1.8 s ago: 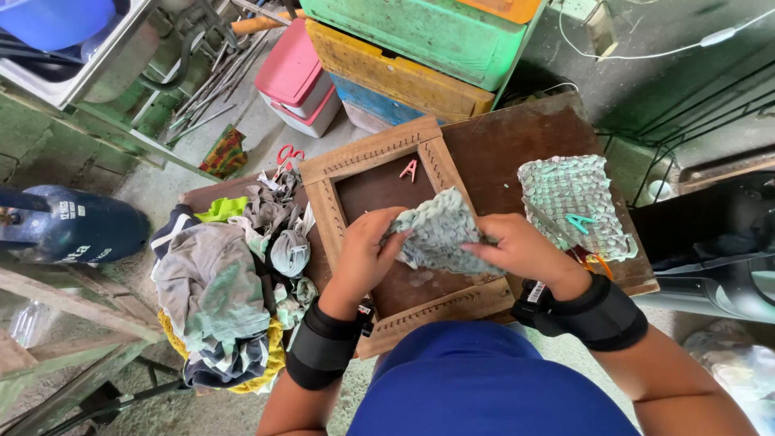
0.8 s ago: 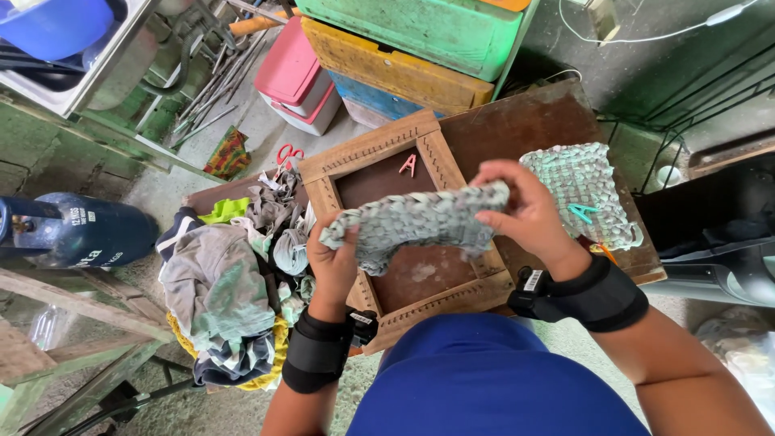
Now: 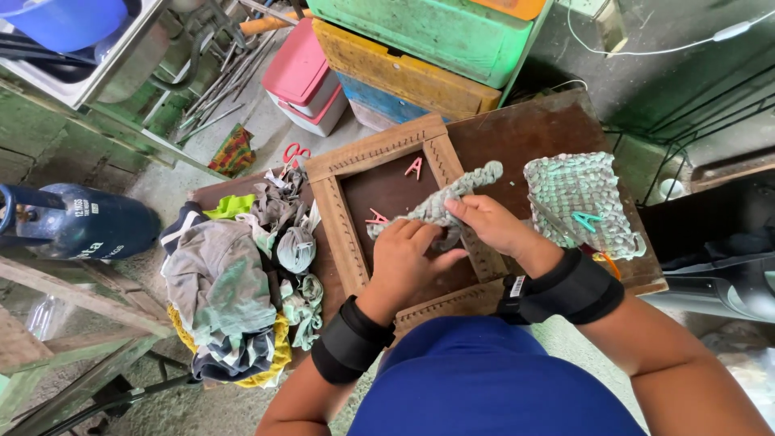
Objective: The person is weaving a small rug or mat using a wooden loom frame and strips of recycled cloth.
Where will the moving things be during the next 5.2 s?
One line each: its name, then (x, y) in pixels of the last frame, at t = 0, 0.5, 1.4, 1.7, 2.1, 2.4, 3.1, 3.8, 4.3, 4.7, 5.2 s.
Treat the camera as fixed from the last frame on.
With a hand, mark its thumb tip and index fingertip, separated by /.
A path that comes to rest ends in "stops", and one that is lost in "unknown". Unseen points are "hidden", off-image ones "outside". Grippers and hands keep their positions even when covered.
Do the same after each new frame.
grey-green woven cloth mat: (438, 206) (442, 204) (432, 217) (415, 237) (438, 235) (434, 237) (437, 239) (447, 235) (431, 235) (436, 233) (444, 231)
left hand: (459, 252)/(438, 237) (436, 235)/(428, 225) (407, 227)/(404, 212) (426, 210)/(424, 200) (409, 186)/(400, 180) (409, 192)/(396, 189) (434, 214)/(428, 205) (430, 211)/(423, 204) (418, 214)/(410, 212) (424, 224)/(426, 221) (408, 236)/(386, 249)
right hand: (450, 205)/(449, 224) (449, 208)/(439, 211) (455, 188)/(451, 197) (442, 184)/(430, 191) (432, 209)/(427, 222) (438, 189)/(435, 205) (447, 186)/(446, 208) (449, 197)/(441, 204) (451, 216)/(441, 206) (459, 213)/(466, 216) (488, 194)/(505, 204)

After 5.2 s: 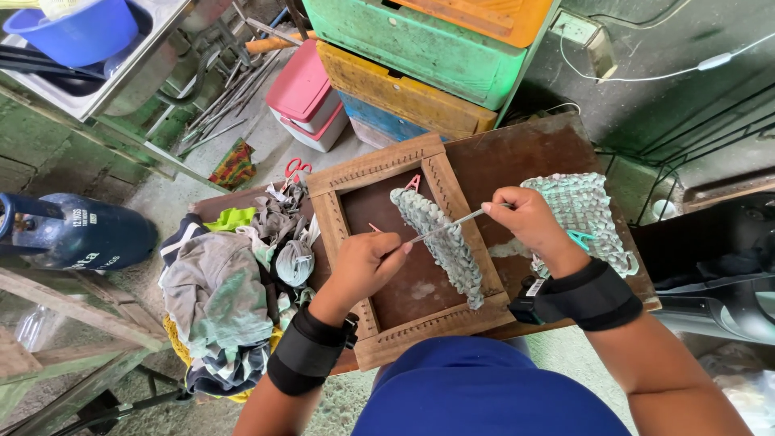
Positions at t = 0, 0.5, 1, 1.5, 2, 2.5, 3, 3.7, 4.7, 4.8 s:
grey-green woven cloth mat: (443, 242) (434, 235) (435, 260) (444, 253) (442, 263) (441, 255) (442, 244) (447, 237) (436, 250) (421, 251)
left hand: (408, 245)/(386, 258) (389, 230)/(370, 245) (435, 218)/(432, 212) (434, 241)/(428, 222) (436, 230)/(436, 220) (431, 228)/(430, 218) (408, 239)/(407, 242) (401, 255)/(395, 263) (420, 245)/(415, 233) (408, 245)/(403, 234)
right hand: (486, 207)/(503, 218) (480, 201)/(489, 217) (435, 240)/(419, 229) (446, 222)/(440, 239) (451, 232)/(458, 231) (457, 217)/(448, 222) (467, 208)/(466, 202) (496, 180)/(499, 176) (462, 193)/(457, 173) (453, 242)/(444, 219)

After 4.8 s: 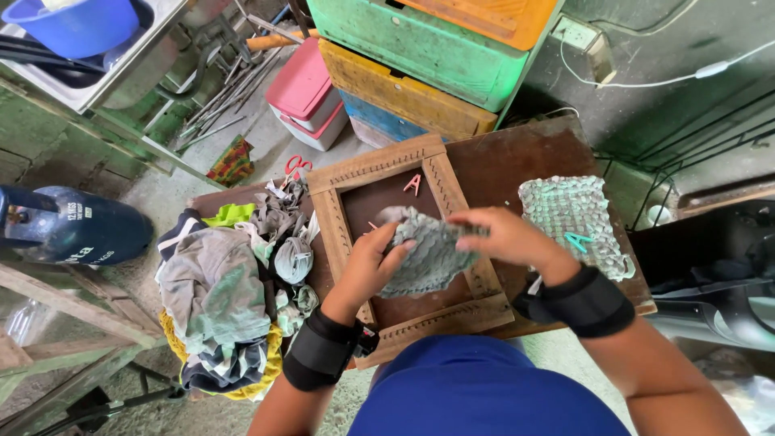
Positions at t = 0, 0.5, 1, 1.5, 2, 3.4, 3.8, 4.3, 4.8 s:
grey-green woven cloth mat: (424, 252) (419, 249) (401, 255) (427, 259) (434, 273) (450, 280) (442, 269) (454, 237) (456, 235)
left hand: (412, 246)/(407, 235) (383, 247)/(378, 240) (350, 237)/(355, 221) (428, 273)/(430, 245) (412, 273)/(418, 253) (424, 267)/(413, 240) (416, 257)/(416, 246) (404, 245)/(408, 232) (404, 247)/(404, 229)
right hand: (456, 243)/(447, 221) (481, 276)/(465, 243) (473, 259)/(460, 230) (452, 261)/(438, 246) (466, 283)/(457, 264) (465, 274)/(458, 262) (465, 277)/(458, 258) (513, 210)/(502, 198) (510, 180)/(518, 173)

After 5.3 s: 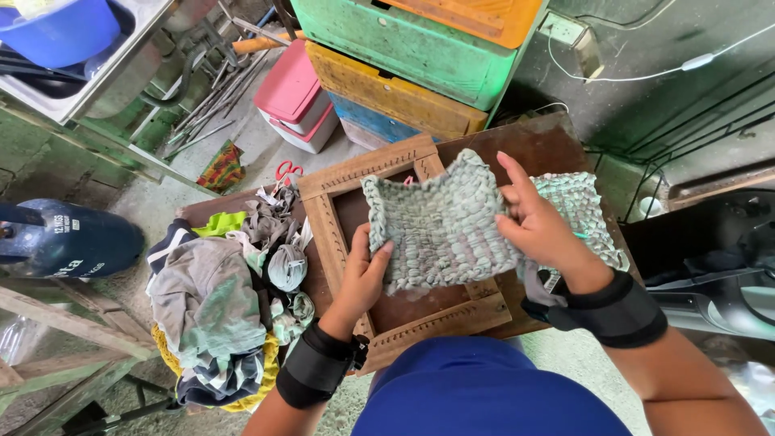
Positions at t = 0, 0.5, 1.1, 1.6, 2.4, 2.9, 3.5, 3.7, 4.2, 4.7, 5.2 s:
grey-green woven cloth mat: (440, 226) (428, 205) (440, 224) (440, 257) (428, 256) (443, 220) (415, 220) (410, 222) (370, 231) (419, 274) (411, 273)
left hand: (395, 249)/(391, 228) (364, 244)/(354, 232) (385, 259)/(381, 226) (383, 267)/(382, 246) (360, 250)/(370, 234) (393, 270)/(393, 238) (385, 264)/(369, 234) (369, 253)/(350, 226) (369, 235)/(348, 210) (400, 260)/(388, 249) (382, 241)/(384, 242)
right hand: (498, 221)/(498, 162) (500, 207)/(496, 187) (498, 224)/(489, 195) (500, 244)/(492, 218) (493, 230)/(491, 208) (528, 186)/(502, 159) (496, 214)/(492, 205) (489, 211)/(483, 202) (413, 283)/(402, 225) (430, 265)/(429, 247) (453, 244)/(457, 238)

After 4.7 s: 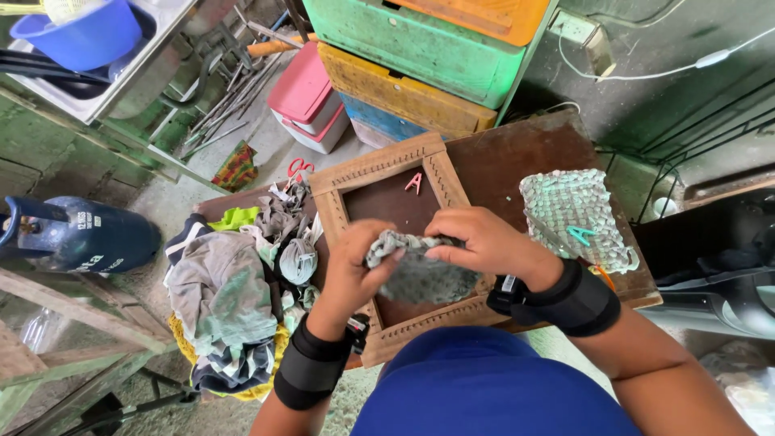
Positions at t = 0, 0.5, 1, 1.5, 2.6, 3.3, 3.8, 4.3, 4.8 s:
grey-green woven cloth mat: (421, 266) (414, 266) (415, 268) (420, 264) (434, 252) (430, 256) (434, 258) (430, 267) (434, 274)
left hand: (403, 252)/(390, 241) (385, 235)/(387, 236) (419, 255)/(408, 256) (418, 267)/(414, 247) (421, 267)/(417, 251) (420, 274)/(424, 259) (406, 272)/(408, 256) (410, 279)/(423, 254) (427, 283)/(435, 263)
right hand: (432, 258)/(431, 240) (455, 238)/(459, 233) (437, 259)/(440, 243) (451, 255)/(446, 238) (446, 268)/(439, 250) (443, 266)/(442, 251) (453, 268)/(446, 240) (452, 267)/(443, 254) (449, 280)/(438, 258)

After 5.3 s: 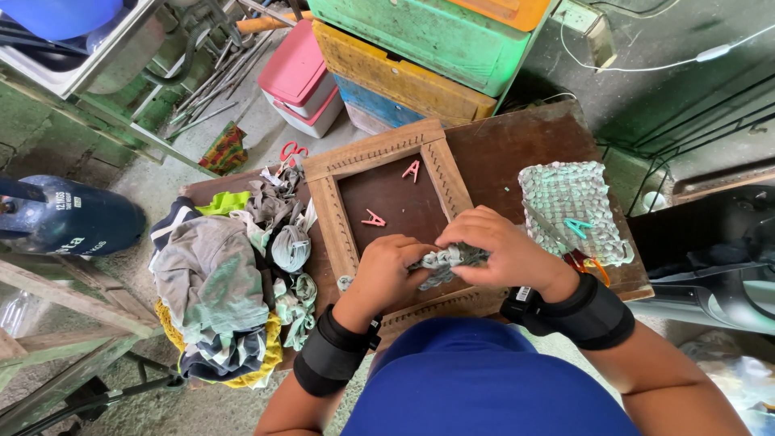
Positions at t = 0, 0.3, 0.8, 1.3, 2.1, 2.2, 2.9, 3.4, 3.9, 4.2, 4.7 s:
grey-green woven cloth mat: (438, 263) (433, 262) (468, 242) (466, 237) (418, 223) (419, 219) (411, 210) (404, 205) (416, 220) (452, 229) (402, 198)
left hand: (428, 271)/(433, 252) (427, 271)/(431, 255) (402, 262)/(398, 246) (404, 261)/(393, 216) (333, 222)/(328, 203) (334, 221)/(330, 202) (323, 212)/(329, 194) (310, 221)/(313, 200) (301, 222)/(375, 218) (422, 250)/(443, 235) (376, 237)/(380, 197)
right hand: (457, 270)/(442, 247) (454, 259)/(447, 247) (513, 226)/(496, 210) (524, 195)/(523, 179) (500, 223)/(492, 195) (502, 220)/(492, 191) (480, 224)/(470, 168) (486, 239)/(483, 156) (506, 211)/(497, 205) (519, 208)/(493, 199) (580, 267)/(577, 250)

